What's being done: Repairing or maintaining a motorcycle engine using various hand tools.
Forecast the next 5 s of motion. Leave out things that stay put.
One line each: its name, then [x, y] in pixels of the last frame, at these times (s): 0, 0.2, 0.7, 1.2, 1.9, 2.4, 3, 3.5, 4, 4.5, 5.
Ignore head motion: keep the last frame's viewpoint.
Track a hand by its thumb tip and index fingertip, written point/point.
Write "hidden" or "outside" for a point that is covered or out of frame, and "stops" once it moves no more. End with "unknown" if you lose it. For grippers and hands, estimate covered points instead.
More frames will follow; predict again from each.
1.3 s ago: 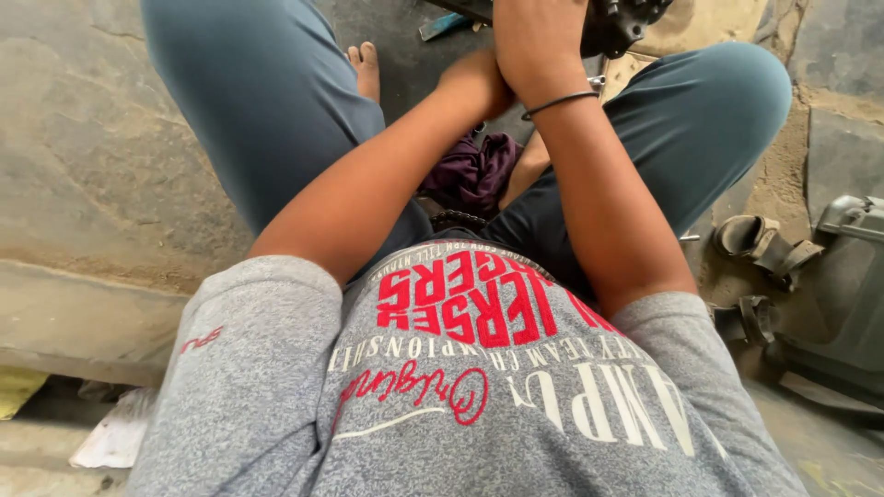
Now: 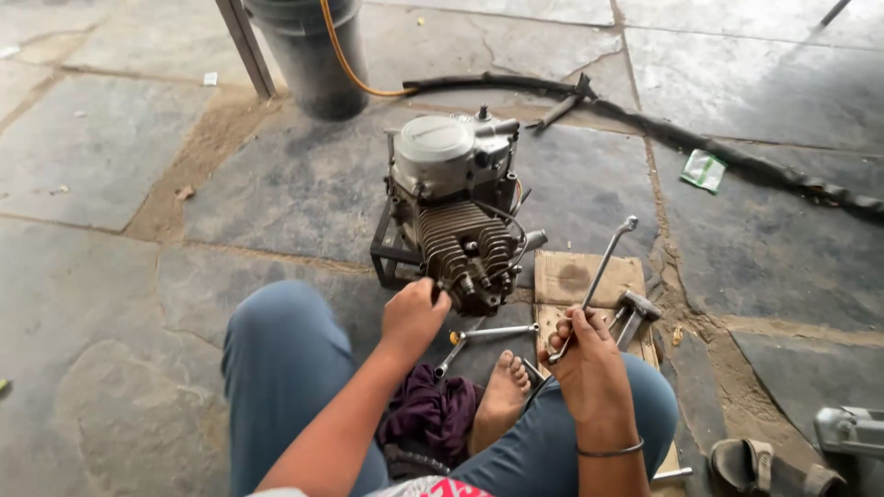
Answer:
long silver ring spanner: [593, 287] [584, 299] [548, 378] [501, 360] [452, 373] [504, 351] [482, 338] [481, 333] [478, 335] [501, 321] [475, 332]
left hand: [443, 293]/[432, 292] [439, 298]/[430, 294] [445, 292]/[433, 295] [441, 289]/[434, 304] [435, 296]/[431, 293] [440, 298]/[449, 301] [440, 287]/[447, 285] [442, 293]/[446, 291] [441, 298]/[443, 289] stops
right hand: [580, 314]/[572, 316] [570, 325]/[564, 330] [525, 324]/[508, 312] [461, 308]/[461, 304] [437, 319]/[442, 303] [463, 317]/[438, 316] [461, 314]/[457, 307] [476, 313]/[469, 312] [457, 325]/[472, 313] [549, 360]/[542, 343] [478, 359]/[493, 364]

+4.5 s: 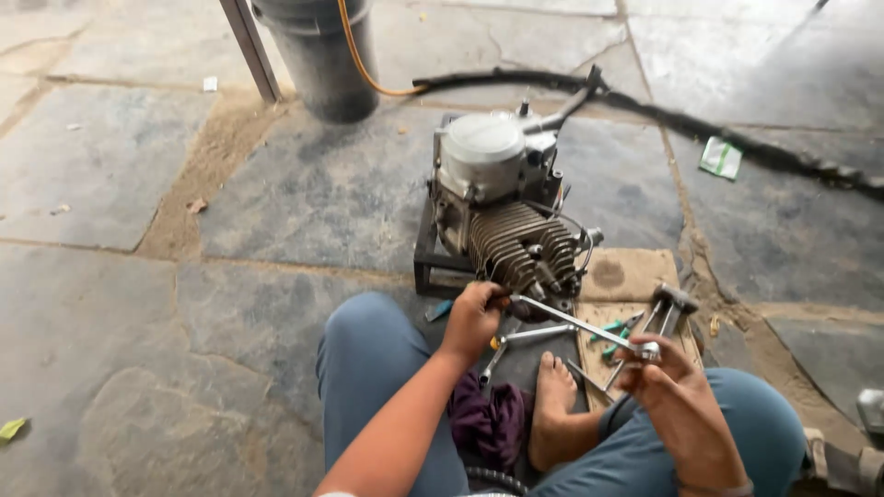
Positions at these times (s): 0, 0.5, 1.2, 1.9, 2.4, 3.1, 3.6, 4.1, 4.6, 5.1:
long silver ring spanner: [583, 326] [545, 338] [547, 335] [548, 329] [544, 326] [541, 337] [544, 335] [526, 341] [489, 319] [456, 299]
right hand: [645, 363]/[630, 345] [555, 366]/[566, 370] [550, 345]/[553, 341] [554, 336]/[557, 329] [548, 339]/[554, 329] [544, 346]/[550, 341] [545, 342]/[553, 342] [522, 344]/[529, 346] [488, 336]/[493, 323] [467, 293]/[448, 289]

